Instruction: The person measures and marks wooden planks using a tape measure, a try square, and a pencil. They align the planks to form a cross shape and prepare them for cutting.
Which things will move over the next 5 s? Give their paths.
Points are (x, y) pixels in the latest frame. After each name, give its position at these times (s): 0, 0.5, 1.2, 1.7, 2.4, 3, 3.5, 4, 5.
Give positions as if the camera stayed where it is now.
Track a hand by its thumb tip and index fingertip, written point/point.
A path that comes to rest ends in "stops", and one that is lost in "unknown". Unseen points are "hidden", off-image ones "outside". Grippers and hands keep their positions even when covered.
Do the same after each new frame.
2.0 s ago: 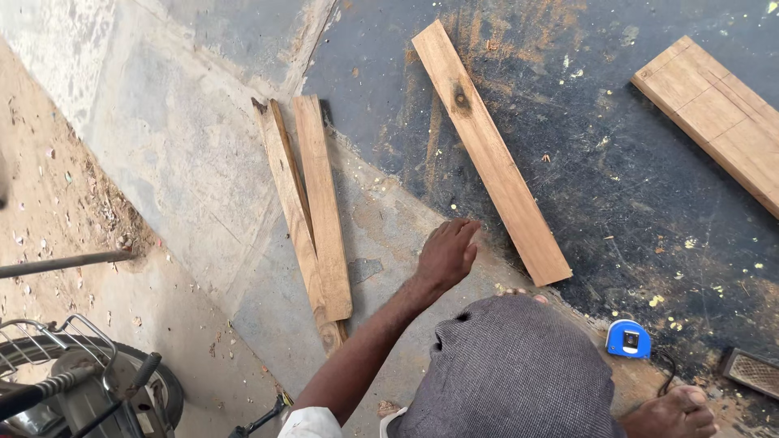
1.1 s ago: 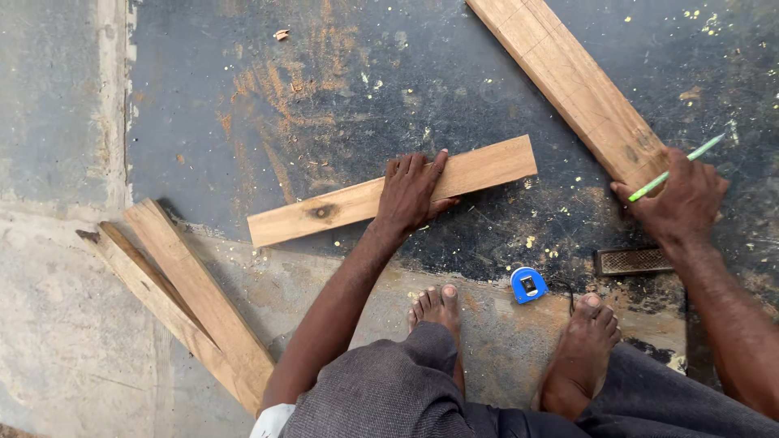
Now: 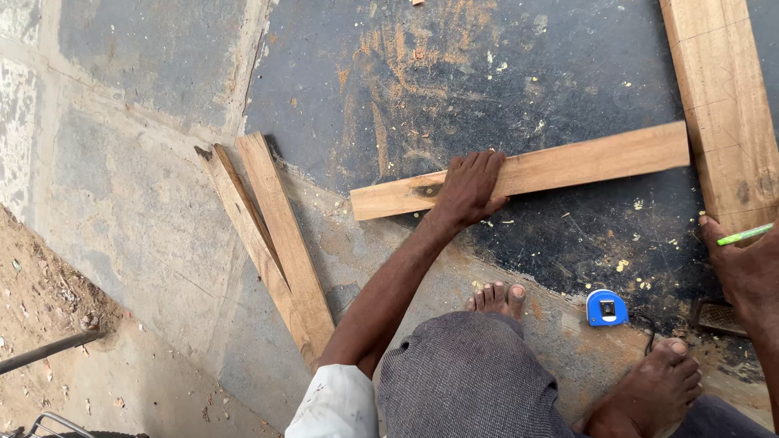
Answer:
narrow wooden plank with dark knot: (521, 173) (496, 163) (524, 186) (510, 186) (602, 178) (595, 183) (595, 183) (579, 190) (501, 190)
wide wooden plank with pencil lines: (719, 91) (772, 83) stops
blue tape measure: (606, 309) (606, 309) (606, 309) (606, 309) (606, 309) (570, 280) (584, 295) outside (743, 217)
green pen: (746, 234) (701, 231) (716, 257) (712, 217) outside (598, 276) (597, 300) outside (739, 206)
left hand: (509, 200)/(499, 149) (478, 146)/(465, 144) (399, 187)/(437, 157) (359, 174)/(359, 164) (425, 174)/(409, 166) (548, 272)/(561, 275) (540, 281)/(541, 271) (417, 178)/(414, 174) (441, 202)/(460, 168)
right hand: (699, 225)/(753, 215) (652, 238)/(664, 216) (682, 235)/(699, 241) (671, 224)/(696, 199) (683, 268)/(740, 230) (558, 306)/(581, 267) (568, 305)/(586, 294) outside (688, 220)/(723, 206)

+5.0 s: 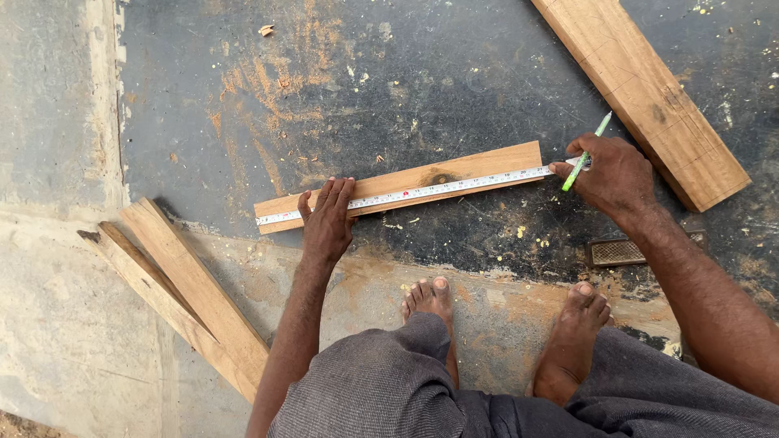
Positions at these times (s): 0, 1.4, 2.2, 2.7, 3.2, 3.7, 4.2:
narrow wooden plank with dark knot: (399, 189) (398, 190) (398, 190) (398, 190) (398, 190) (398, 187) (430, 165)
wide wooden plank with pencil lines: (631, 85) (631, 85) (623, 41) (610, 46) (625, 46) (614, 59) (614, 59)
blue tape measure: (579, 165) (440, 276) (466, 146) (454, 145) (408, 175) (381, 183) (396, 166)
green pen: (587, 152) (662, 171) (651, 172) (654, 169) (723, 146) (574, 185) (525, 138)
left hand: (345, 217)/(351, 180) (445, 239)/(457, 249) (510, 111)/(487, 132) (496, 106)/(470, 132) (449, 163)/(428, 178) (411, 173)/(393, 181) (415, 163)/(399, 166)
right hand: (553, 175)/(576, 155) (607, 176)/(644, 160) (598, 179)/(646, 155) (600, 177)/(647, 153) (653, 152)/(707, 131) (546, 169)/(534, 159) (503, 174)/(505, 132)

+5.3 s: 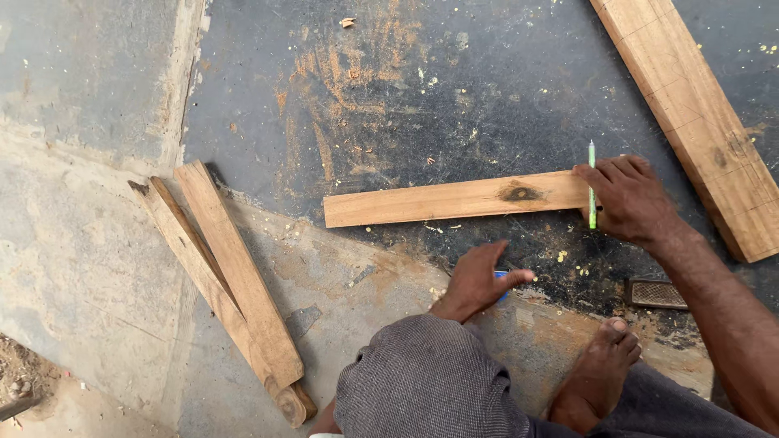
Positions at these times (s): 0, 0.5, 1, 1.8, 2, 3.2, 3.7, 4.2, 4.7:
narrow wooden plank with dark knot: (465, 200) (439, 117) (438, 180) (437, 174) (438, 174) (435, 173) (436, 176) (432, 191) (429, 199)
metal try square: (663, 294) (700, 303) (596, 218) (535, 146) (541, 152) (550, 153) (550, 153) (688, 144) (528, 157)
green pen: (592, 185) (744, 324) (641, 242) (585, 188) (581, 186) (609, 104) (594, 210) (707, 234) (581, 226)
left hand: (519, 264)/(486, 238) (420, 178)/(403, 133) (535, 224)/(543, 165) (532, 133)/(546, 105) (536, 138)/(550, 112) (555, 151)/(547, 113) (555, 152)/(548, 115) (507, 195)/(484, 159) (515, 195)/(510, 157)
right hand: (581, 218)/(587, 166) (672, 312)/(739, 304) (607, 246)/(633, 227) (567, 186)/(577, 169) (564, 183)/(572, 169) (589, 118)/(589, 120) (573, 213)/(593, 194) (663, 230)/(700, 214) (559, 238)/(579, 212)

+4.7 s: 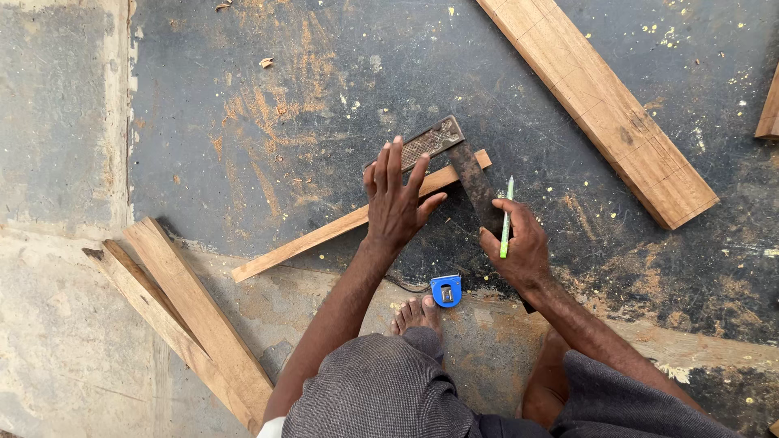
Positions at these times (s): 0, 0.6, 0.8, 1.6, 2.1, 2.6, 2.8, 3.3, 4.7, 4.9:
narrow wooden plank with dark knot: (360, 217) (361, 216) (360, 214) (360, 213) (362, 215) (366, 231) (368, 226) (376, 224) stops
metal try square: (460, 156) (470, 164) (471, 162) (470, 159) (469, 162) (490, 158) (459, 169) (466, 163) (470, 156) (470, 157)
green pen: (506, 218) (538, 215) (531, 210) (526, 150) (516, 222) (522, 214) (502, 213) (526, 216) (515, 154) (513, 155)
left hand: (441, 198)/(425, 164) (453, 186)/(454, 145) (454, 187)/(452, 147) (456, 185)/(453, 143) (451, 194)/(440, 154) (443, 213)/(421, 174) (462, 204)/(446, 142) (465, 204)/(459, 151) stops
right hand: (488, 233)/(503, 204) (512, 218)/(517, 202) (515, 208)/(517, 195) (511, 162)/(507, 151) (499, 214)/(504, 205) (510, 211)/(514, 198) (485, 216)/(497, 196) (510, 212)/(517, 198) (500, 157)/(500, 144) (498, 158)/(499, 146)

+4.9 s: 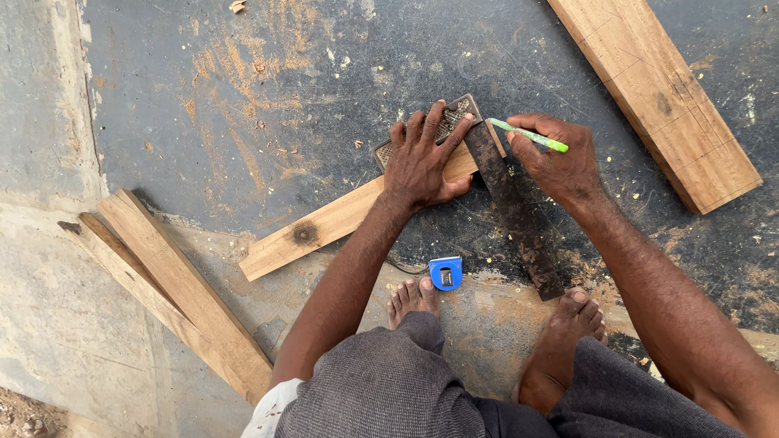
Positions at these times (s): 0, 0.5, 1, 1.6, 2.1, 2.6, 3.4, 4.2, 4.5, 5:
narrow wooden plank with dark knot: (370, 203) (371, 202) (369, 203) (366, 205) (348, 178) (379, 142) (412, 152) stops
blue tape measure: (446, 274) (446, 274) (446, 274) (446, 274) (446, 274) (446, 274) (461, 259) (251, 186) (249, 191) (246, 196)
metal try square: (478, 139) (478, 138) (480, 138) (478, 138) (612, 143) (636, 188) (588, 183) stops
green pen: (528, 134) (530, 134) (533, 160) (535, 203) (648, 246) (688, 287) (501, 266) hidden hidden hidden
left hand: (467, 180)/(468, 119) (468, 179)/(467, 120) (468, 180)/(467, 120) (468, 181)/(466, 121) (384, 164)/(353, 121) (316, 147)/(327, 143) (457, 277)/(449, 214) (250, 186)/(247, 177) (245, 191)/(243, 181) (244, 198)/(243, 189)
right hand: (511, 138)/(513, 121) (514, 139)/(514, 122) (518, 167)/(514, 152) (512, 211)/(529, 184) (614, 249)/(642, 226) (646, 291)/(684, 275) (466, 263)/(468, 252) unknown

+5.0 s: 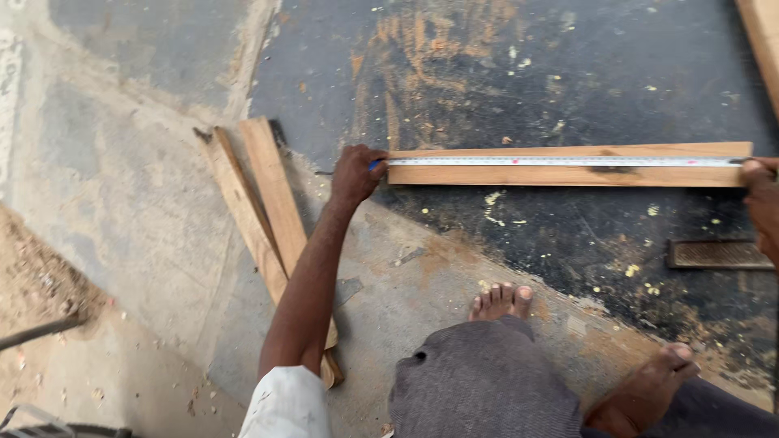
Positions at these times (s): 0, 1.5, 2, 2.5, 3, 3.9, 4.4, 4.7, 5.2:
blue tape measure: (372, 164) (510, 164) (508, 181) (505, 185) (425, 165) (445, 158) (358, 161) (350, 167) (388, 126)
green pen: hidden (778, 226) outside outside outside (770, 188) (759, 196) (752, 201) outside
left hand: (386, 162)/(385, 155) (545, 163)/(534, 158) (551, 178)/(538, 172) (549, 183)/(536, 178) (463, 166)/(454, 161) (465, 157)/(456, 148) (376, 158)/(373, 151) (369, 165)/(374, 157) (403, 132)/(410, 124)

